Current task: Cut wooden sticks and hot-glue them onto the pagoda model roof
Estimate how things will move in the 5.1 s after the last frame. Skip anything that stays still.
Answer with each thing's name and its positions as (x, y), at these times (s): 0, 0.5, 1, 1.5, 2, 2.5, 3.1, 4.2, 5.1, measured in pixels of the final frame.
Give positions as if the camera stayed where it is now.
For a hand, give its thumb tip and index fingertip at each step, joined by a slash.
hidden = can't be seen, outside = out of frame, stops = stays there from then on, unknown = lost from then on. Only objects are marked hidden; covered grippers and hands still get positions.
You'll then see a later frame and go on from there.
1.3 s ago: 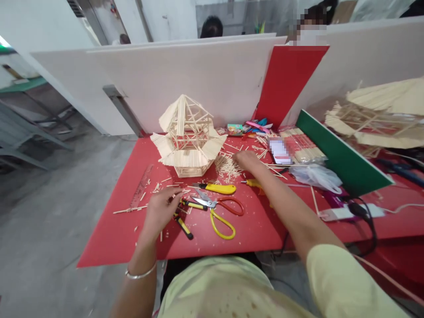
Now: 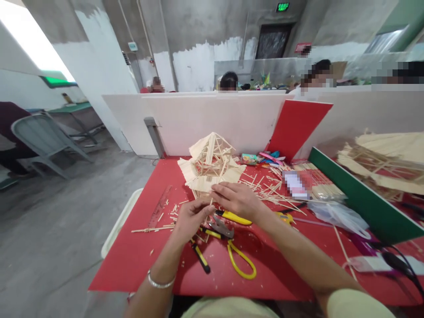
thin wooden stick: (211, 201) (193, 176) (197, 173) (201, 157) (203, 159) stops
left hand: (214, 206)/(215, 209) (177, 173)/(194, 179) (202, 171)/(204, 173) (202, 164)/(202, 162) (205, 164)/(204, 163) (206, 163)/(204, 163) (207, 165)/(205, 166) stops
right hand: (218, 201)/(211, 195) (214, 178)/(208, 173) (201, 179)/(196, 180) (212, 166)/(207, 154) (208, 167)/(203, 156) (209, 166)/(204, 154) (208, 167)/(203, 155) (210, 167)/(203, 156) (213, 167)/(204, 156)

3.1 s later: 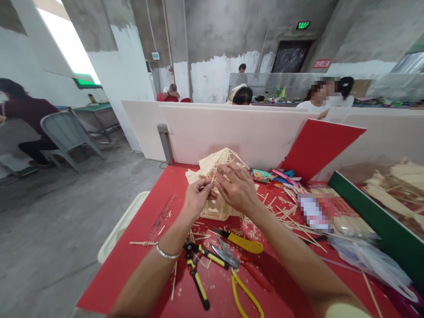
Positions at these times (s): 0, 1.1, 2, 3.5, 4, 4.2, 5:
black and yellow wire stripper pliers: (193, 254) (193, 254) (193, 254) (197, 263) (204, 261) (200, 266) (215, 260)
thin wooden stick: (213, 177) (215, 177) (216, 177) (200, 235) (176, 235) (177, 233) (190, 231)
left hand: (217, 183)/(215, 183) (219, 181)/(216, 183) (220, 181)/(217, 185) (195, 255)/(197, 255) (173, 253)/(176, 255) (174, 250)/(177, 252) (186, 247)/(189, 252)
right hand: (218, 185)/(214, 172) (220, 186)/(214, 172) (223, 186)/(215, 172) (197, 292)/(206, 251) (205, 269)/(206, 281) (221, 276)/(211, 296) (231, 303)/(217, 255)

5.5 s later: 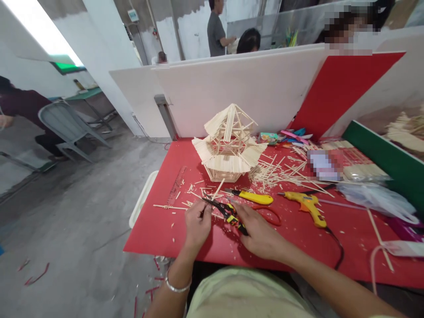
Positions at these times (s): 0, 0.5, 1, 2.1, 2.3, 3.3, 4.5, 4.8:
black and yellow wire stripper pliers: (229, 215) (230, 215) (230, 217) (232, 227) (239, 216) (222, 213) (232, 222) (232, 222)
yellow-handled scissors: (252, 226) (252, 226) (252, 226) (252, 226) (252, 226) (252, 226) (281, 231) (274, 230)
thin wooden stick: (217, 192) (217, 193) (219, 197) (215, 198) (207, 199) (203, 206) (239, 205) (234, 206)
left hand: (209, 206)/(210, 216) (210, 208)/(211, 218) (215, 210)/(213, 221) (209, 211)/(211, 218) (208, 202)/(209, 206) (207, 201)/(203, 191) (238, 206)/(240, 205) (236, 209)/(238, 212)
right hand: (242, 234)/(231, 204) (239, 233)/(230, 204) (242, 236)/(231, 206) (249, 259)/(235, 245) (252, 248)/(239, 235) (227, 223)/(231, 205) (257, 230)/(256, 213) (251, 233)/(251, 214)

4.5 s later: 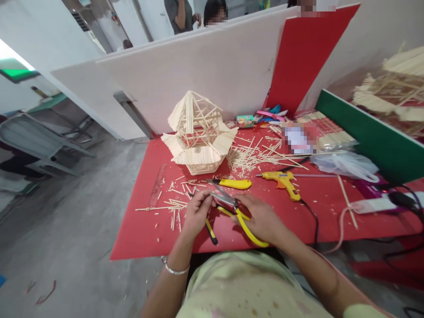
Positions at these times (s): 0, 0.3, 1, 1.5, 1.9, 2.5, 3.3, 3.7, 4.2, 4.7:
thin wooden stick: (213, 195) (209, 197) (211, 200) (209, 198) (204, 200) (200, 199) (196, 184) (191, 156) (182, 124) (184, 123)
left hand: (212, 197)/(215, 196) (210, 200)/(214, 202) (212, 202)/(216, 203) (210, 200)/(211, 200) (200, 195)/(199, 195) (193, 195)/(192, 193) (196, 184)/(195, 183) (184, 149)/(186, 153) (184, 127)/(186, 133) (184, 123)/(189, 133)
right hand: (232, 216)/(232, 199) (227, 220)/(227, 201) (229, 219)/(230, 209) (232, 216)/(233, 200) (240, 213)/(244, 199) (247, 213)/(249, 199) (209, 192)/(205, 190) (201, 156)/(198, 154) (191, 128)/(182, 117) (193, 126)/(184, 115)

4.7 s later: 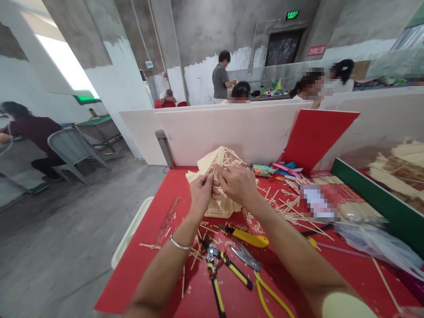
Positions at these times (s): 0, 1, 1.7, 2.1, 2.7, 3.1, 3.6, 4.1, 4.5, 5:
yellow hot glue gun: (311, 242) (311, 242) (311, 242) (305, 246) (256, 144) (230, 145) (226, 148) (227, 148) (230, 143) (230, 138)
right hand: (222, 176)/(215, 164) (222, 176)/(216, 165) (294, 222)/(290, 217) (316, 265)/(314, 258) (250, 160)/(263, 149) (239, 155)/(242, 141) (237, 155)/(238, 144) (239, 154)/(239, 144) (243, 151)/(242, 136) (243, 147)/(243, 132)

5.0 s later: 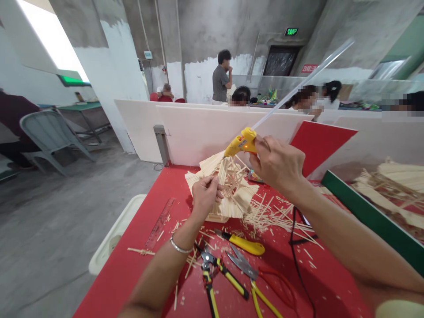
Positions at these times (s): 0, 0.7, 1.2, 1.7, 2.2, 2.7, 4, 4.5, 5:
yellow hot glue gun: (242, 142) (244, 143) (244, 145) (244, 146) (245, 144) (244, 144) (296, 276) (299, 281) (299, 281)
left hand: (219, 176)/(220, 184) (220, 175)/(219, 185) (218, 176)/(221, 186) (219, 177)/(220, 185) (218, 177)/(220, 185) (218, 178)/(220, 187) (225, 250)/(225, 250) (229, 270)/(234, 272) (183, 261)/(183, 267)
right hand: (254, 152)/(254, 137) (255, 154)/(254, 138) (255, 155)/(254, 140) (255, 154)/(254, 140) (255, 154)/(255, 139) (254, 154)/(255, 140) (309, 293)/(308, 284) (267, 219)/(266, 215) (233, 282)/(227, 274)

